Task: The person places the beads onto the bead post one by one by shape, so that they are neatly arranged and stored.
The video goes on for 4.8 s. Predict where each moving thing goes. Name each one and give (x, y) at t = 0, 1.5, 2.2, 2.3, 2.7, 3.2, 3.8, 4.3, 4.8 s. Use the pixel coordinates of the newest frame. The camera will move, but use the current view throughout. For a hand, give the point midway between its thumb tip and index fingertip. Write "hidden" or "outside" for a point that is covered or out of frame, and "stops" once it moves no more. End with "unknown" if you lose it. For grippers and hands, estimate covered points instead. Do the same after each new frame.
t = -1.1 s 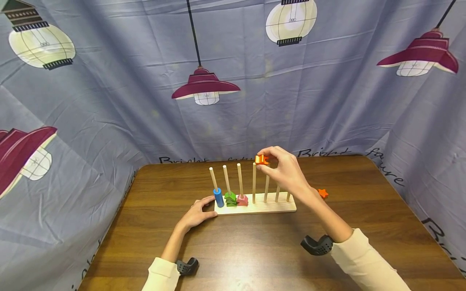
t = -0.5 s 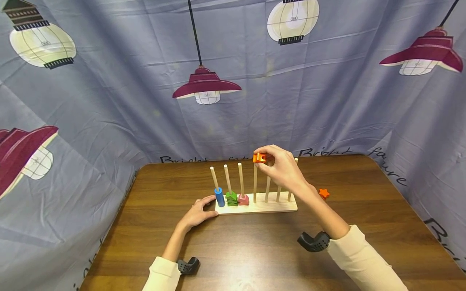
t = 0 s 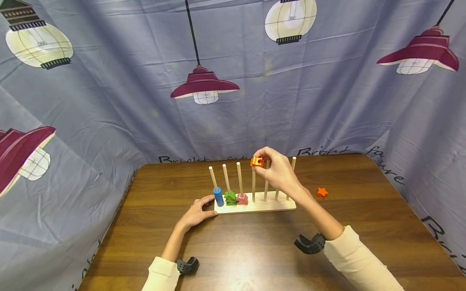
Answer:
orange star-shaped bead: (257, 162) (254, 197) stops
orange star-shaped bead: (322, 192) (322, 192) (322, 192) (322, 192) (322, 192) (321, 192) (317, 191) (316, 174) (287, 162)
right hand: (258, 164) (259, 198) (287, 201) (299, 198) (330, 189) (323, 191) (319, 191) (320, 174) (289, 162)

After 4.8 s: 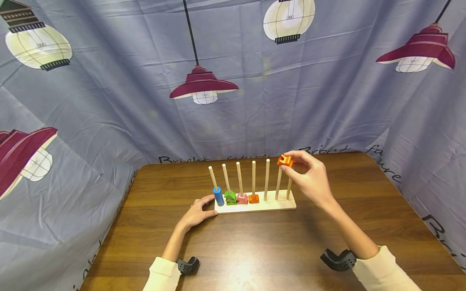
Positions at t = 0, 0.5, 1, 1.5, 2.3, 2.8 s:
orange star-shaped bead: (285, 161) (263, 153) (255, 159) (254, 168) (254, 193) hidden
right hand: (288, 161) (266, 153) (258, 159) (258, 169) (259, 194) unknown

